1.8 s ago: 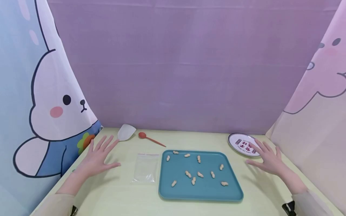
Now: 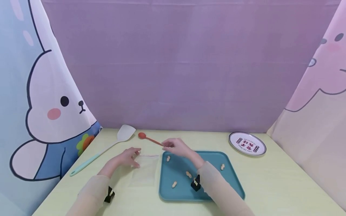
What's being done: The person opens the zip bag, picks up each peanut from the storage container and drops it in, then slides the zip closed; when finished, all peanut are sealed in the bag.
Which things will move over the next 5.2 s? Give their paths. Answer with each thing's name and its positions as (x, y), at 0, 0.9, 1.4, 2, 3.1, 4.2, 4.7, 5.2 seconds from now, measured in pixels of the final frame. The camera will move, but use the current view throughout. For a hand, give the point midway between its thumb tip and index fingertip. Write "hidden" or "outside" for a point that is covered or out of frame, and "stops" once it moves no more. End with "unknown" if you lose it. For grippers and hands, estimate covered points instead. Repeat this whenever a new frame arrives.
clear zip bag: (145, 170) (145, 164) (147, 158) (148, 155) (150, 155) (151, 153) (150, 151) (151, 149)
left hand: (139, 158) (142, 149) (144, 144) (149, 146) (150, 149) (140, 149) (147, 144) (144, 150)
right hand: (161, 147) (156, 147) (155, 151) (155, 151) (155, 151) (162, 146) stops

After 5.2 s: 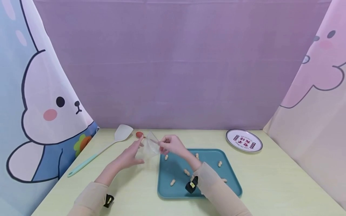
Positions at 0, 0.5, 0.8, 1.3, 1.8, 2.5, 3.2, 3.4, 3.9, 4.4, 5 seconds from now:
left hand: (142, 149) (151, 144) (149, 145) (146, 148) (148, 151) stops
right hand: (157, 145) (155, 147) (154, 148) (152, 151) (152, 153) (156, 151) (202, 146) (211, 151) (219, 160) (217, 164) (217, 165)

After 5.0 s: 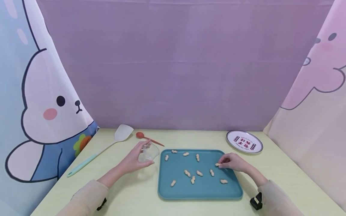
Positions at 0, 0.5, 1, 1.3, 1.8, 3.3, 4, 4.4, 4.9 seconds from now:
peanut in shell: (218, 164) (211, 154) (187, 149) (173, 145) (156, 149) hidden hidden hidden hidden
right hand: (218, 166) (211, 156) (187, 150) (173, 146) (156, 150) (181, 150) (208, 167) (211, 173) (210, 174)

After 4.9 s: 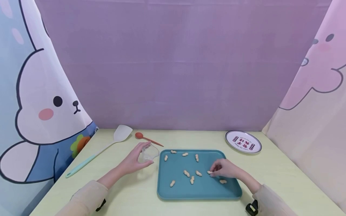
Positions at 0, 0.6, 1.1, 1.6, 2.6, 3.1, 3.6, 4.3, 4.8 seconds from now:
peanut in shell: (210, 172) (206, 159) (180, 146) (159, 149) hidden hidden hidden hidden hidden
right hand: (210, 174) (206, 161) (180, 148) (159, 149) (156, 150) (176, 151) (205, 161) (220, 179) (223, 182)

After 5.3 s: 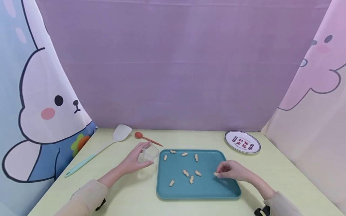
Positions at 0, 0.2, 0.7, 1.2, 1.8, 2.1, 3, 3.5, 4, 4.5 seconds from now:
peanut in shell: (216, 174) (210, 168) (186, 155) (162, 149) hidden hidden hidden hidden hidden hidden
right hand: (217, 175) (210, 170) (185, 157) (162, 150) (153, 151) (156, 149) (192, 146) (195, 154) (196, 160) (197, 159)

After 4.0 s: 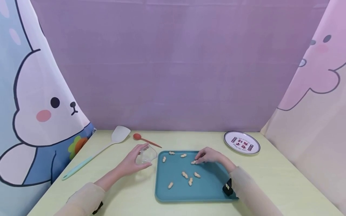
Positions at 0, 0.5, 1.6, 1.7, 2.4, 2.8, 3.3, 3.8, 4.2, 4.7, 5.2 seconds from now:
peanut in shell: (194, 162) (195, 160) (161, 147) (157, 148) hidden hidden hidden hidden hidden hidden hidden
right hand: (195, 161) (196, 161) (162, 148) (159, 148) (151, 151) (153, 151) (173, 154) (192, 165) (195, 170) (196, 176) (197, 176)

